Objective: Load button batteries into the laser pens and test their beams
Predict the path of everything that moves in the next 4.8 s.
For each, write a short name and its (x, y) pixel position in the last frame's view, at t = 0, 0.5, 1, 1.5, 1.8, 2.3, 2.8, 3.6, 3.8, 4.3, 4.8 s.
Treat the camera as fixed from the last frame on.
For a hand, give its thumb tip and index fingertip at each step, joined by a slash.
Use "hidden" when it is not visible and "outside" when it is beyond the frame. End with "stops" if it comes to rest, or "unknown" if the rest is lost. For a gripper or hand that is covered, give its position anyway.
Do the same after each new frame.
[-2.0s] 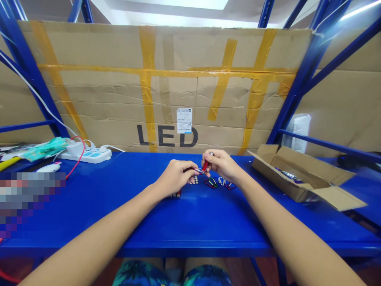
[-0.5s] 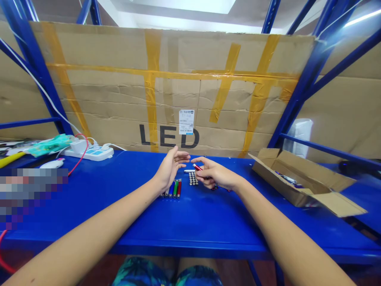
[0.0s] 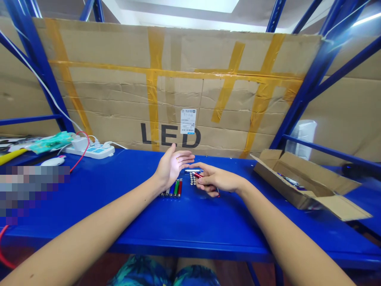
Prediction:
left hand: (175, 142)/(192, 153) (176, 143)/(192, 154) (174, 142)/(191, 153) (173, 142)/(188, 153) (173, 143)/(189, 154) (175, 144)/(190, 155) (175, 144)/(190, 155) (173, 143)/(189, 154) (173, 142)/(188, 153) (173, 143)/(189, 154) (197, 166)/(195, 167)
right hand: (195, 181)/(187, 167) (196, 180)/(186, 165) (197, 178)/(187, 166) (199, 179)/(191, 169) (200, 181)/(191, 170) (200, 181)/(192, 172) (200, 179)/(196, 174) (200, 180)/(196, 174) (200, 180)/(196, 174) (200, 182)/(196, 175) (196, 178)/(196, 181)

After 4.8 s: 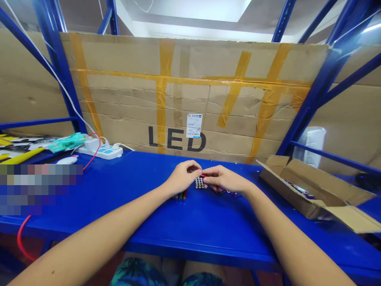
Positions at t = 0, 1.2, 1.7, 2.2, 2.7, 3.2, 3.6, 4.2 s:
red laser pen: (203, 176) (200, 164) (200, 164) (200, 164) (200, 169) stops
left hand: (203, 170)/(202, 171) (194, 165)/(197, 165) (194, 162)/(196, 164) (195, 164)/(196, 164) (195, 167)/(195, 167) (193, 169)/(196, 170) (194, 170)/(196, 171) (196, 172)/(198, 171)
right hand: (202, 181)/(202, 184) (212, 166)/(210, 165) (211, 165)/(209, 167) (211, 168)/(208, 164) (210, 170)/(207, 170) (211, 174)/(209, 176) stops

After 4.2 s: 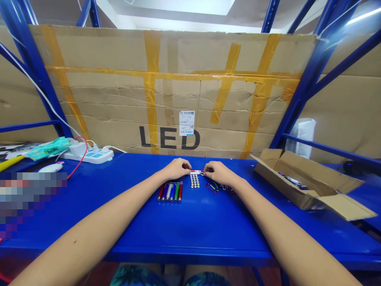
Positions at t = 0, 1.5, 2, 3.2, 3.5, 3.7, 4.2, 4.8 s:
red laser pen: (180, 191) (205, 204) (210, 187) hidden hidden hidden (214, 175) (203, 170)
left hand: (190, 171)/(193, 170) (189, 177)/(191, 180) (190, 185)/(192, 187) unknown
right hand: (205, 173)/(204, 175) (217, 208)/(204, 201) (219, 192)/(213, 191) unknown

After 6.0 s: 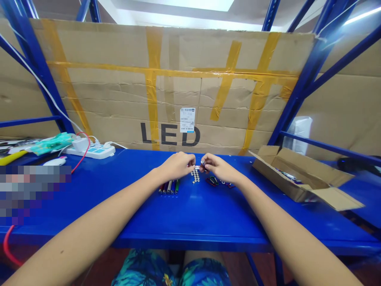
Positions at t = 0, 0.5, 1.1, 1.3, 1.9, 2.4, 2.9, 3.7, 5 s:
left hand: (192, 167)/(193, 168) (197, 163)/(199, 163) (193, 178)/(189, 179) (191, 181)/(189, 182) (199, 164)/(201, 164) (183, 163)/(181, 165) (188, 165)/(188, 168) (200, 162)/(202, 163) (200, 166)/(202, 168)

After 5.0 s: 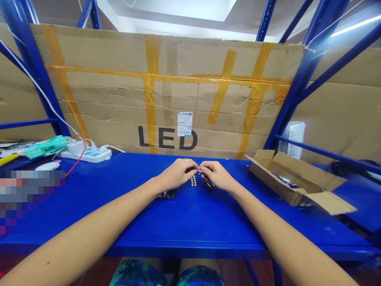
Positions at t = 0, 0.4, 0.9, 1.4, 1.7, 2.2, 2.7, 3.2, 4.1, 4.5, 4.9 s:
red laser pen: (199, 171) (202, 175) (192, 152) (184, 157) (192, 166) (200, 168) (198, 166) (199, 169) (199, 168) (196, 163) (196, 164)
red carabiner clip: hidden hidden (207, 185) (208, 175) (209, 169) (205, 171) (203, 168) hidden hidden (208, 164) (208, 166)
left hand: (197, 170)/(199, 172) (199, 176)/(201, 177) (185, 150)/(183, 151) (186, 150)/(188, 154) (200, 169)/(201, 167) (199, 168)/(199, 170) (198, 167)/(197, 169) (198, 172)/(196, 167) (197, 173)/(195, 170) (193, 165)/(194, 164) (194, 166)/(195, 166)
right hand: (199, 168)/(202, 174) (200, 175)/(207, 178) (206, 176)/(210, 179) (206, 192)/(207, 193) (209, 170)/(208, 170) (202, 168)/(205, 172) (202, 166)/(201, 173) (201, 169)/(199, 175) (202, 167)/(202, 175) (209, 161)/(208, 168) (208, 165)/(205, 168)

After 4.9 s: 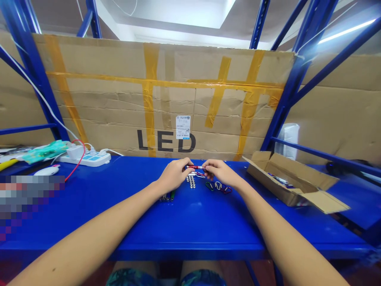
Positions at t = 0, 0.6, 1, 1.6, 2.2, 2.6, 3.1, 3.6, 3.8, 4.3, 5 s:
red laser pen: (195, 167) (196, 171) (201, 168) (203, 166) (203, 167) (203, 166) (203, 166) (203, 167) (205, 166) stops
left hand: (193, 169)/(193, 168) (198, 174)/(198, 173) (174, 145)/(190, 158) stops
right hand: (206, 167)/(203, 170) (200, 171)/(199, 177) (205, 166)/(204, 173) (207, 165)/(207, 172) (207, 166)/(204, 172) (207, 166)/(204, 172) (207, 166)/(205, 173) (207, 165)/(206, 172) (208, 165)/(209, 171) stops

